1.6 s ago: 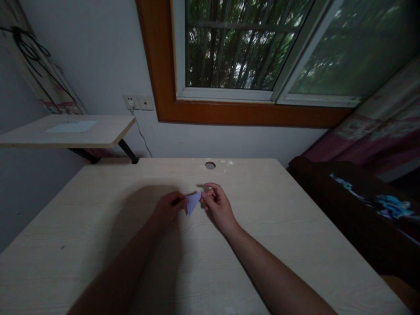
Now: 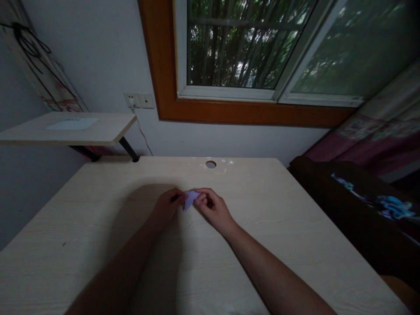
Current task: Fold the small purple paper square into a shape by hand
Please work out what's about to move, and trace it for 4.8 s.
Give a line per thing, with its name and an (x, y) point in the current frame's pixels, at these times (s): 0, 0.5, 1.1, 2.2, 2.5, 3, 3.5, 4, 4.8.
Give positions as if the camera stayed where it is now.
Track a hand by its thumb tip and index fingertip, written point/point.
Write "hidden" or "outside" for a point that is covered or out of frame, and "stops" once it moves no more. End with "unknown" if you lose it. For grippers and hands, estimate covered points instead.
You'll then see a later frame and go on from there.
left hand: (186, 196)/(184, 202) (185, 194)/(183, 199) (183, 193)/(180, 196) (185, 208)/(191, 198) (187, 205)/(190, 199) (188, 204)/(189, 198) (187, 196)/(188, 196) (189, 201)/(187, 194) (187, 198)/(186, 195)
right hand: (197, 202)/(196, 193) (198, 200)/(197, 202) (201, 200)/(200, 198) (205, 205)/(199, 201) (203, 203)/(198, 200) (197, 204)/(196, 200) (199, 199)/(198, 202) (194, 205)/(195, 203) (200, 199)/(198, 195)

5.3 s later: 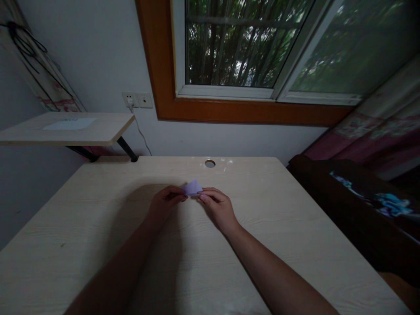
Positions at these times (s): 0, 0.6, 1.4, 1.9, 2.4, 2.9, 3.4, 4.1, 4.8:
small purple folded paper: (193, 188) (192, 189) (195, 196) (193, 200) (193, 203) stops
left hand: (184, 197)/(182, 194) (182, 194)/(181, 193) (189, 202)/(183, 201) (189, 202)/(186, 192) (190, 202)/(189, 197) stops
right hand: (201, 197)/(199, 195) (202, 197)/(199, 192) (198, 200)/(197, 202) stops

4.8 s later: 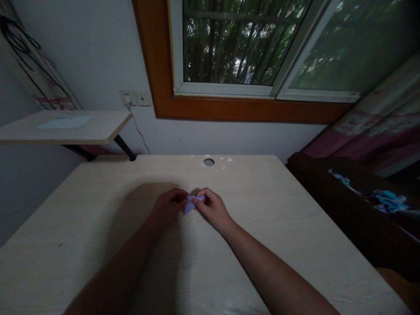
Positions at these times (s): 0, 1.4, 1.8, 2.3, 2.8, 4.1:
right hand: (194, 200)/(196, 200) (193, 202)/(197, 189) stops

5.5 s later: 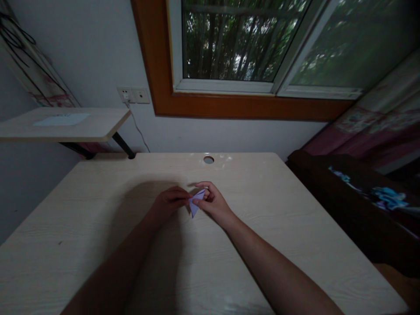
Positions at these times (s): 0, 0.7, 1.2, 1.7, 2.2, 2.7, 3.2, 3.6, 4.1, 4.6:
small purple folded paper: (195, 201) (197, 201) (197, 201) (197, 201) (196, 201) (193, 195) (191, 195) (191, 197) (190, 197) (185, 190)
left hand: (189, 202)/(191, 198) (189, 202)/(191, 199) (190, 202)/(192, 198) (190, 201)/(188, 199) (190, 200)/(187, 202) (186, 196)/(182, 198) (185, 193)/(181, 197) (189, 198)/(185, 201) (189, 198)/(184, 202) (183, 190)/(180, 196)

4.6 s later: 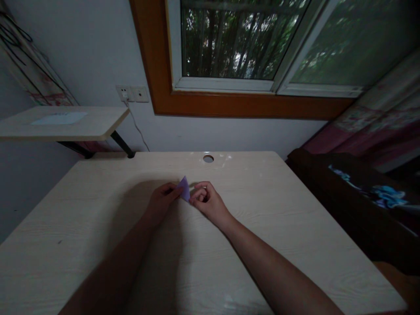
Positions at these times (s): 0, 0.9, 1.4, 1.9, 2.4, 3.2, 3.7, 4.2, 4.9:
small purple folded paper: (184, 189) (191, 200) (191, 203) (192, 202) (192, 204) (193, 203) (190, 194) (191, 195) (187, 201)
left hand: (182, 189)/(179, 195) (189, 199)/(183, 205) (190, 202)/(183, 207) (189, 202)/(182, 208) (190, 202)/(184, 207) (191, 203)/(183, 208) (187, 195)/(184, 199) (189, 198)/(184, 201) (187, 194)/(185, 198)
right hand: (190, 200)/(195, 189) (193, 197)/(199, 184) (200, 191)/(208, 180) unknown

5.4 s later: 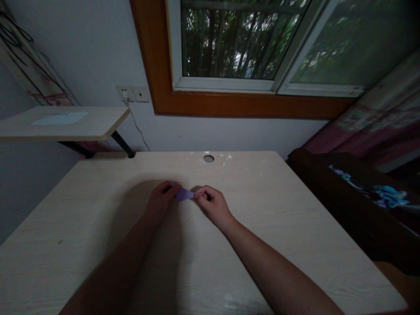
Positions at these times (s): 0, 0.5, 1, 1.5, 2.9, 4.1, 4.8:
small purple folded paper: (183, 193) (182, 191) (189, 198) (190, 199) (192, 199) (191, 196) (194, 194)
left hand: (180, 187)/(179, 190) (178, 185)/(177, 189) (186, 194)/(184, 196) (188, 197)/(187, 199) (188, 197)/(188, 200) (185, 194)/(183, 196) (182, 193)/(181, 196)
right hand: (197, 197)/(194, 197) (195, 193)/(194, 192) (198, 193)/(196, 195) (194, 197)/(193, 198) (195, 197)/(193, 195) (197, 192)/(196, 191) (202, 189)/(200, 191)

